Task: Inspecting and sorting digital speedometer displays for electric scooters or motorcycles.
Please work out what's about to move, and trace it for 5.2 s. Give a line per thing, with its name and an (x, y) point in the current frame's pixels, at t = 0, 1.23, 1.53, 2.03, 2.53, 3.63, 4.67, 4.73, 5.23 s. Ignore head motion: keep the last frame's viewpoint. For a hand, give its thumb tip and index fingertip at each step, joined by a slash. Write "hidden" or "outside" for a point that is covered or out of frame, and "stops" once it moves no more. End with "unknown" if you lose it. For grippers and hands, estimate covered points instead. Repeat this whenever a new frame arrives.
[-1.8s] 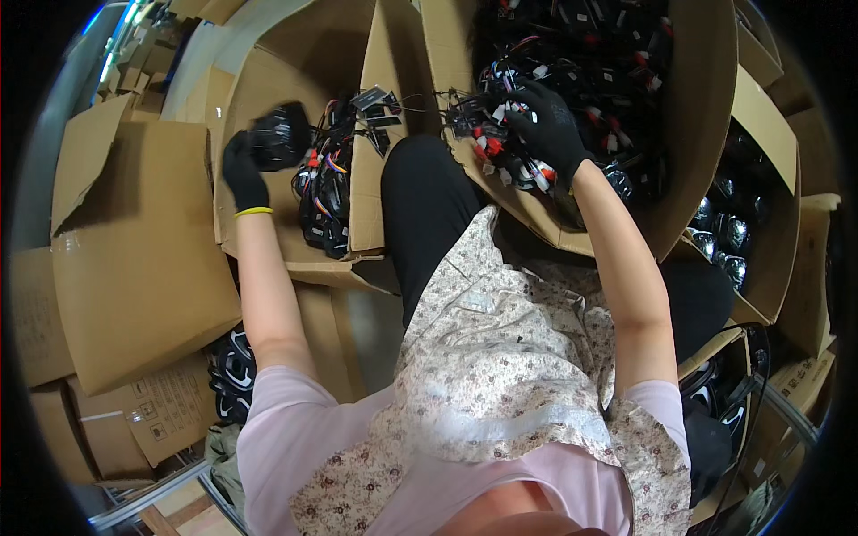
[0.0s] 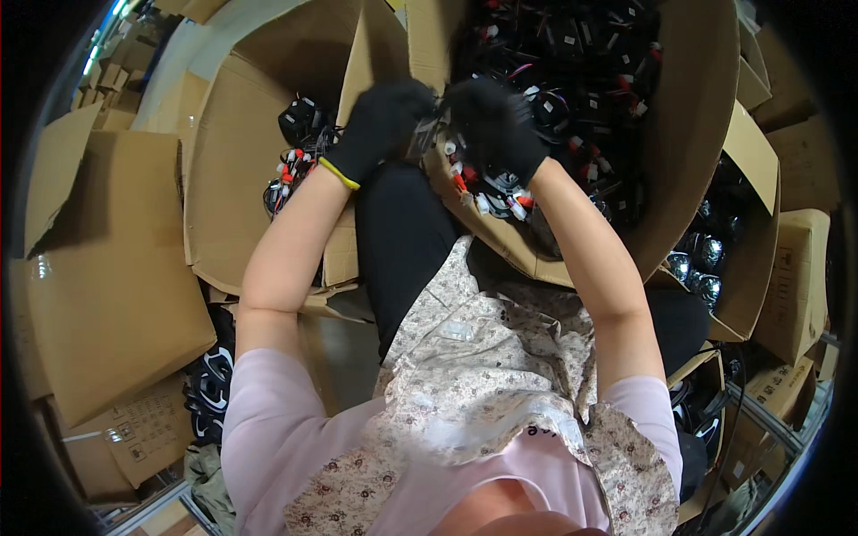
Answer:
black speedometer display with wires: hidden hidden (552, 111) (551, 100) (585, 90) (531, 110) (584, 147) (587, 129) (525, 133)
left hand: (404, 96)/(412, 91) (334, 94)/(332, 95) (489, 126)/(482, 97) (489, 76)/(495, 73) (474, 67)/(494, 50) (459, 80)/(482, 80) (567, 156)/(583, 109) (563, 147)/(576, 105) (487, 103)/(503, 91)
right hand: (479, 94)/(474, 74) (512, 137)/(525, 124) (482, 164)/(513, 119) (551, 121)/(575, 83) (596, 85)/(628, 60) (479, 193)/(484, 144) (600, 147)/(596, 115) (608, 140)/(615, 107) (554, 229)/(561, 192)

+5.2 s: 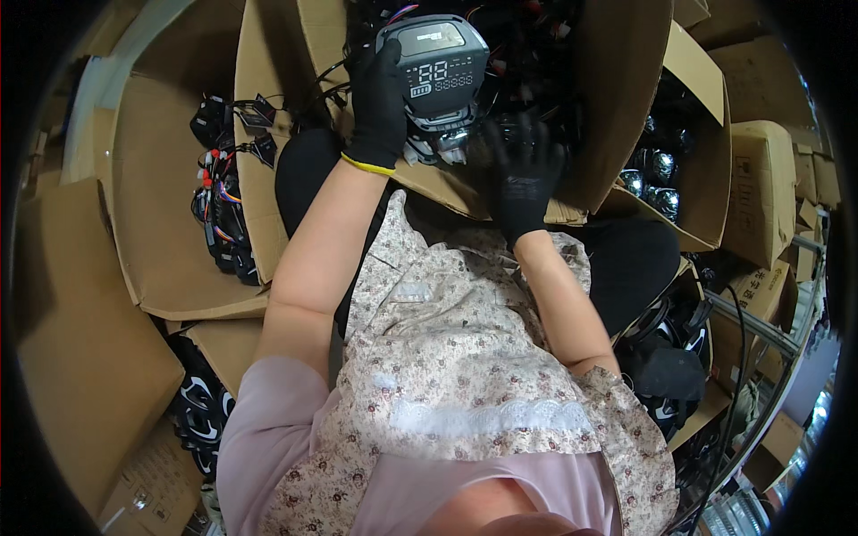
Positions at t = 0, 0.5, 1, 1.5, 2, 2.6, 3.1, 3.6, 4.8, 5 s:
black speedometer display with wires: (440, 67) (439, 65) (451, 66) (474, 71) (466, 53) (464, 57) (461, 66) (469, 71) (446, 59) (443, 69)
clear plastic film cover: (494, 148) (483, 151) (519, 129) (495, 83) (488, 61) (476, 59) (466, 62) (471, 68) (453, 52) (448, 62)
left hand: (392, 45)/(409, 30) (411, 58)/(421, 37) (432, 58)/(446, 47) (448, 63)/(459, 58) (472, 79)/(463, 46) (481, 97)/(459, 48) (478, 87)/(462, 62) (472, 94)/(458, 58) (432, 59)/(401, 22) (450, 73)/(443, 41)
right hand: (491, 163)/(491, 122) (491, 176)/(466, 155) (520, 175)/(547, 100) (489, 138)/(533, 59) (481, 130)/(521, 48) (482, 132)/(507, 45) (472, 123)/(488, 46) (520, 73)/(519, 54) (458, 64)/(462, 36) (453, 78)/(457, 47)

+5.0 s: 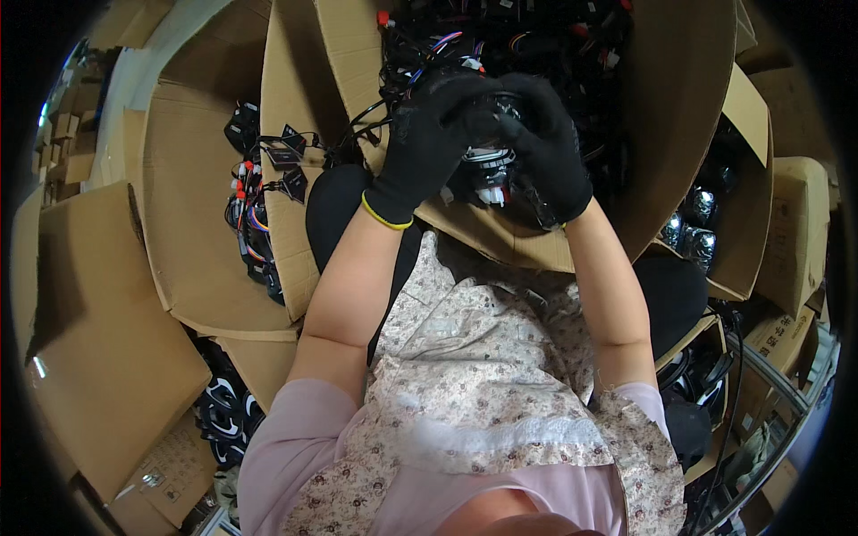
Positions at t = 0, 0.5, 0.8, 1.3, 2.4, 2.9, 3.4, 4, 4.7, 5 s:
black speedometer display with wires: (485, 121) (480, 110) (491, 130) (491, 132) (232, 200) stops
black speedometer display with wires: hidden hidden hidden hidden (483, 130) (482, 133) (514, 109) (513, 131) (508, 114) (530, 139)
clear plastic film cover: (491, 114) (483, 100) (497, 120) (491, 125) (227, 199) stops
clear plastic film cover: hidden hidden hidden hidden (544, 199) (540, 186) (551, 179) (549, 184) (567, 175) (576, 163)
left hand: (492, 120)/(486, 80) (448, 92)/(446, 71) (495, 116)/(486, 82) (490, 114)/(482, 101) (302, 115)/(300, 98) (471, 141)/(491, 127) (455, 81)/(477, 74) (491, 106)/(500, 100) (479, 103)/(492, 92) (498, 116)/(509, 101)
right hand: (495, 123)/(501, 87) (504, 110)/(521, 69) (489, 133)/(505, 83) (488, 138)/(504, 99) (534, 157)/(536, 141) (565, 209)/(571, 162) (548, 201)/(575, 155) (549, 212)/(566, 145) (550, 211)/(587, 136) (560, 206)/(594, 121)

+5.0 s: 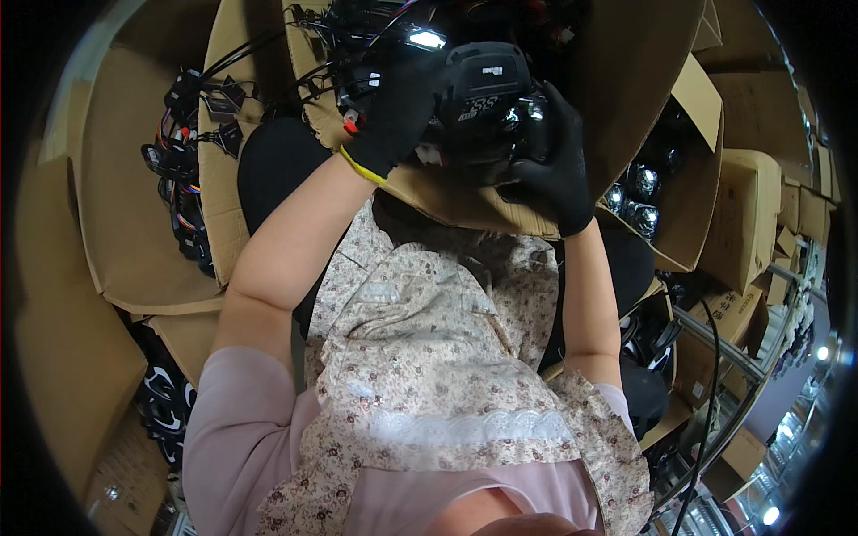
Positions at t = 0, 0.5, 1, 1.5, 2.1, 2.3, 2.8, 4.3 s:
black speedometer display with wires: (480, 96) (517, 108) (524, 107) (517, 91) (507, 124) (508, 114) (496, 100) (493, 108)
clear plastic film cover: (526, 123) (534, 103) (532, 101) (526, 86) (512, 124) (514, 112) (503, 98) (501, 100)
left hand: (449, 73)/(462, 60) (488, 101)/(501, 84) (513, 120)/(504, 87) (495, 99)/(491, 77) (507, 123)/(504, 95) (501, 123)/(496, 89) (500, 103)/(508, 37) (475, 128)/(499, 99)
right hand: (506, 165)/(547, 85) (485, 143)/(550, 72) (493, 137)/(550, 74) (500, 120)/(550, 70) (542, 126)/(542, 112) (555, 113)/(579, 85) (532, 98)/(536, 86) (485, 140)/(518, 108)

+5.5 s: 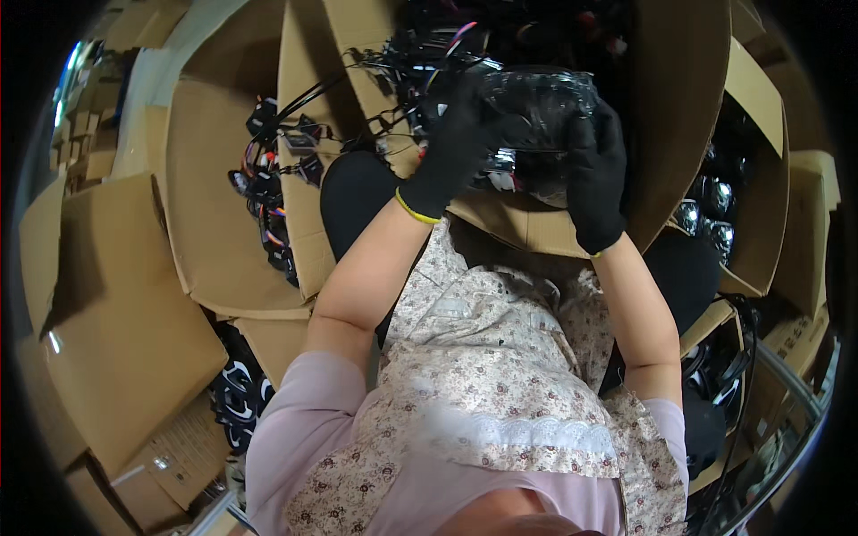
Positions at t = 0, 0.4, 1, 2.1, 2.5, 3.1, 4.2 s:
black speedometer display with wires: (534, 110) (109, 90) (247, 137) (263, 132) stops
clear plastic film cover: (536, 110) (102, 92) (244, 139) hidden hidden hidden hidden
clear plastic film cover: hidden (565, 168) (565, 168) (552, 152) (547, 159) (552, 163) (607, 135)
left hand: (523, 124)/(505, 80) (72, 179)/(85, 89) (205, 153)/(209, 156) (531, 140)/(523, 117) (528, 142)/(533, 129) (542, 98)/(553, 81) (502, 41)/(505, 33)
right hand: (555, 120)/(564, 94) (599, 112)/(596, 87) (605, 130)/(604, 119) (568, 166)/(568, 131) (561, 171)/(534, 130) (551, 173)/(524, 143) (568, 168)/(608, 98)

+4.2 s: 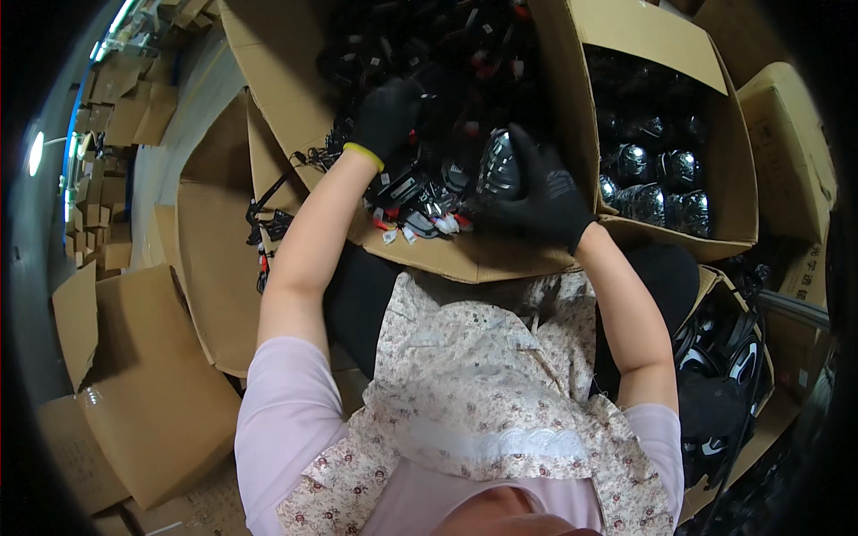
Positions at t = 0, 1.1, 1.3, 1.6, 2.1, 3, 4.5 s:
black speedometer display with wires: (432, 100) (443, 137) (447, 138) (459, 149) (462, 148) (464, 170) (455, 188)
clear plastic film cover: (499, 166) (510, 140) (478, 146) (453, 144) (448, 146) (446, 173) (439, 189)
left hand: (422, 107)/(424, 98) (425, 151)/(425, 133) (419, 149)/(422, 132) (431, 166)/(438, 146) (439, 175)/(435, 145) (429, 182)/(434, 154) (456, 185)/(448, 162)
right hand: (493, 205)/(512, 127) (511, 154)/(531, 106) (476, 169)/(516, 103) (450, 176)/(498, 92) (454, 179)/(494, 98) (489, 142)/(489, 121) (473, 171)/(476, 165)

